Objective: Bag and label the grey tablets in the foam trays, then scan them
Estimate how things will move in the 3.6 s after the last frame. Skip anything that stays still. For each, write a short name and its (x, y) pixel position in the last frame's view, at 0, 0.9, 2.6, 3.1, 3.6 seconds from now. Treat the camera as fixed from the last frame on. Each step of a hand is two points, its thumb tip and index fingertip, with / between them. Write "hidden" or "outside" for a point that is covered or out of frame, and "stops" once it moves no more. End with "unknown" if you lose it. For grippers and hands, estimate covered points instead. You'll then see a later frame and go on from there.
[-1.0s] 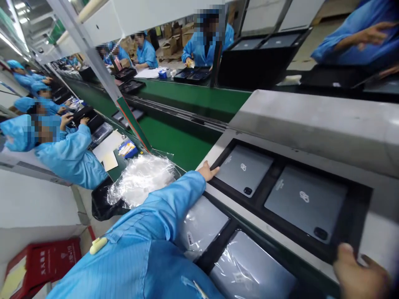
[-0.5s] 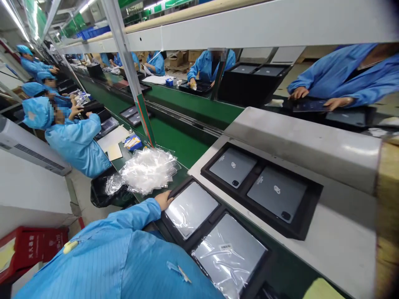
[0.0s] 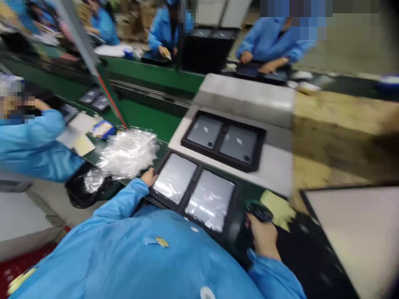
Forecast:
black barcode scanner: (259, 213) (183, 185) (249, 207) (250, 202) (225, 201)
left hand: (157, 175)/(155, 171) (164, 164)/(164, 161) unknown
right hand: (247, 215)/(247, 219) (189, 190)/(189, 188) (279, 237)/(288, 247) (246, 202)/(242, 204) (232, 212)/(232, 205)

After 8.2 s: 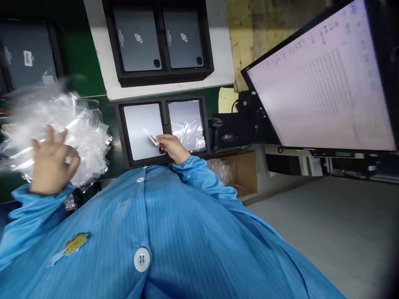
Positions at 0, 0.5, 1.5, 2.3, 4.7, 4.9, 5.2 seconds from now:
grey tablet: (143, 130) (143, 130) (143, 124) (134, 125) (163, 126) stops
clear plastic bag: (53, 112) (60, 124) hidden hidden hidden hidden hidden
small white barcode label: (153, 140) (162, 140) (169, 137) (151, 134) hidden hidden hidden
left hand: (92, 156)/(85, 155) (104, 157)/(83, 139) (167, 149)/(165, 147) (134, 148)/(136, 145) unknown
right hand: (153, 139)/(155, 139) (161, 141)/(164, 142) (167, 142)/(171, 144) (163, 137)/(163, 137) (185, 128)/(188, 128) (185, 128)/(189, 128) (188, 126)/(192, 129)

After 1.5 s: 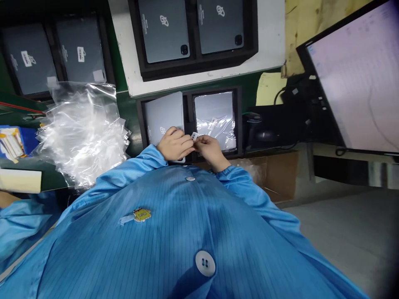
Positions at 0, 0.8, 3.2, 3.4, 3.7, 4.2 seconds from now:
grey tablet: (165, 121) (157, 124) (191, 126) stops
grey tablet: (215, 121) (215, 121) (215, 121) (215, 121) (215, 121) (213, 113)
small white barcode label: (195, 136) (174, 132) hidden hidden hidden hidden
small white barcode label: hidden hidden (215, 120) (215, 121) (219, 121) (272, 131)
left hand: (192, 149)/(189, 146) (158, 150)/(158, 145) unknown
right hand: (190, 141)/(195, 143) (186, 135)/(187, 135) (213, 124)/(217, 124) (212, 124)/(217, 125) (217, 123)/(221, 126) (266, 131)/(267, 137)

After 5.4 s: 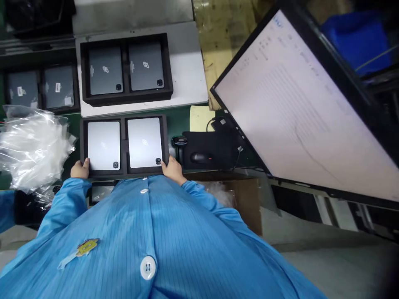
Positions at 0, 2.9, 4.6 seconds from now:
black foam tray: (124, 145) (119, 71) (119, 71)
grey tablet: (104, 145) (109, 71) (109, 71)
grey tablet: (145, 142) (144, 67) (144, 67)
black barcode scanner: (179, 145) hidden (168, 124)
black foam tray with bagged tablets: (41, 87) hidden (113, 151)
right hand: (162, 163)/(165, 158) (139, 143)/(144, 135) (162, 136)/(165, 136)

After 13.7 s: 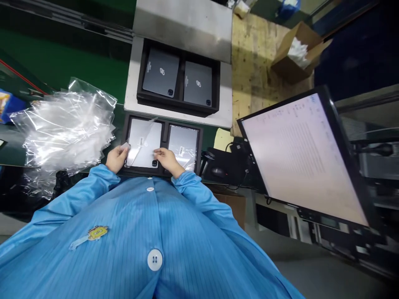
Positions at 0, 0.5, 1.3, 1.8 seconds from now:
small white barcode label: (142, 141) (141, 141) (147, 142) (171, 156)
right hand: (153, 154)/(153, 153) (142, 143)/(143, 146) (146, 145)/(148, 147) (171, 152)/(173, 155)

